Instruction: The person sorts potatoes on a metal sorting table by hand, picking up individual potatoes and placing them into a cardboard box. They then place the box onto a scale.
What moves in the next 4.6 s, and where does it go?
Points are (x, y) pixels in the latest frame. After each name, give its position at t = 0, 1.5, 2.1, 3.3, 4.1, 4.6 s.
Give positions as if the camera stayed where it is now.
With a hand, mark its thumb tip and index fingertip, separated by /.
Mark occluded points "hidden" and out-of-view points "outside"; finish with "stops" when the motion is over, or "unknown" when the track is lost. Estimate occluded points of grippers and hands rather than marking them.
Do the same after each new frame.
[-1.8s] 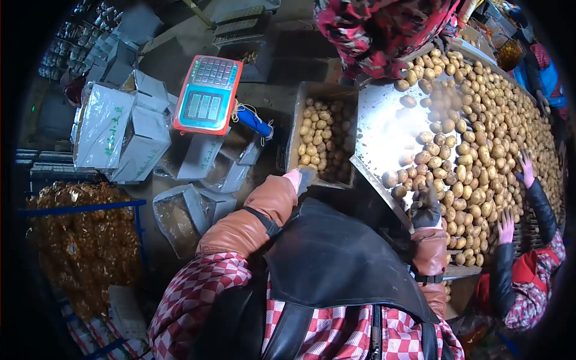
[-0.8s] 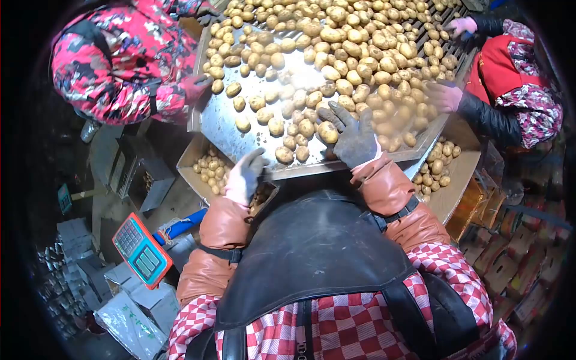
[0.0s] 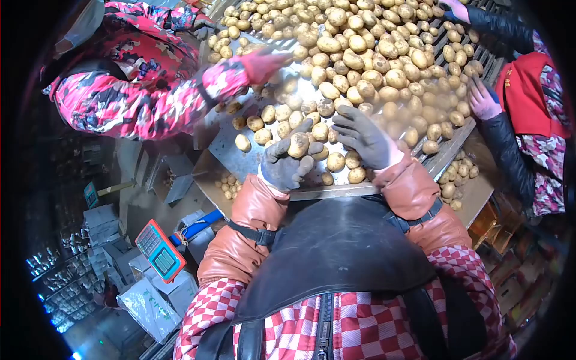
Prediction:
left hand: (287, 142)/(315, 124) (249, 129)/(261, 131) (361, 124)/(367, 100) (370, 90)/(373, 72) (358, 56)/(351, 37) (340, 111)/(338, 89)
right hand: (356, 122)/(341, 107) (399, 83)/(410, 70) (401, 137)/(398, 124) (398, 87)/(387, 72) (428, 97)/(429, 90) (405, 70)/(408, 68)

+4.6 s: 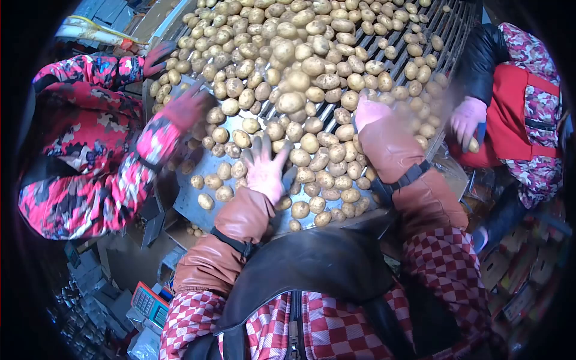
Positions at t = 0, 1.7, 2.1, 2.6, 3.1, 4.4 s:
left hand: (295, 168)/(290, 143) (305, 193)/(309, 176) (284, 165)/(292, 174) (318, 173)/(324, 185) (298, 213)/(305, 197) (275, 186)/(265, 164)
right hand: (366, 103)/(368, 96) (331, 167)/(320, 154) (328, 158)/(320, 150) (396, 195)/(393, 179) (448, 220)/(447, 208) (361, 190)/(355, 180)

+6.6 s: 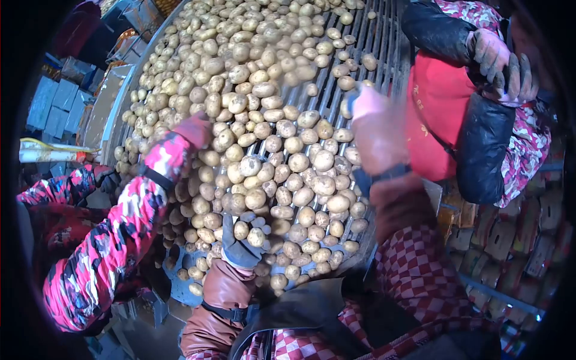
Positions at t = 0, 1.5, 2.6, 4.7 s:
handful of potatoes: (256, 237) (262, 249) (256, 251) hidden
left hand: (230, 215)/(253, 213) (248, 224)/(275, 219) (239, 240)/(272, 231) (230, 345)/(232, 336)
right hand: (354, 90)/(355, 86) (259, 228)/(246, 209) (318, 166)/(321, 146) (267, 236)/(255, 226)

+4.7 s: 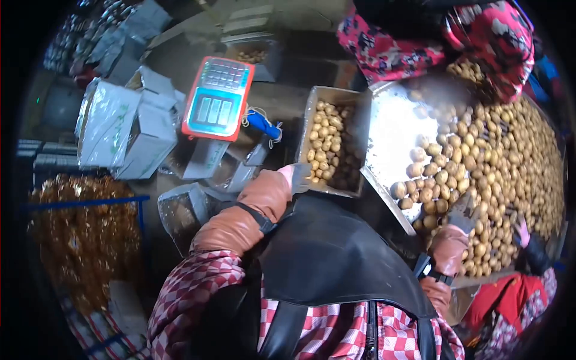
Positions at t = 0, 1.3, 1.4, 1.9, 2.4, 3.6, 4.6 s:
left hand: (306, 165)/(313, 166) (339, 144)/(336, 127) (345, 166)/(344, 150) (338, 112)/(340, 108) (338, 110)/(341, 106) (317, 175)/(320, 173) (384, 180)/(383, 162)
right hand: (473, 207)/(470, 195) (398, 188)/(403, 174) (399, 186)/(404, 173) (400, 189)/(405, 176) (401, 190)/(405, 176) (401, 191)/(405, 178) (400, 195)/(405, 181)

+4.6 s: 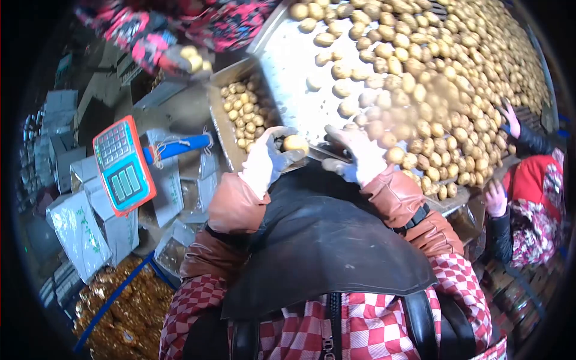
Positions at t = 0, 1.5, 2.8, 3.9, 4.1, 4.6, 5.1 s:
yellow potato: hidden hidden hidden (453, 110) (397, 111) (265, 158) hidden
left hand: (306, 153)/(297, 130) (378, 136)/(376, 138) (405, 121)/(415, 101) (419, 121)/(418, 111) (411, 123)/(409, 103) (275, 164)/(262, 157) (279, 197)/(277, 197)
right hand: (333, 161)/(332, 139) (471, 228)/(469, 222) (448, 86)/(446, 81) (463, 101)/(448, 97) (417, 105)/(396, 106) (390, 134)/(375, 127) (382, 141)/(376, 138)

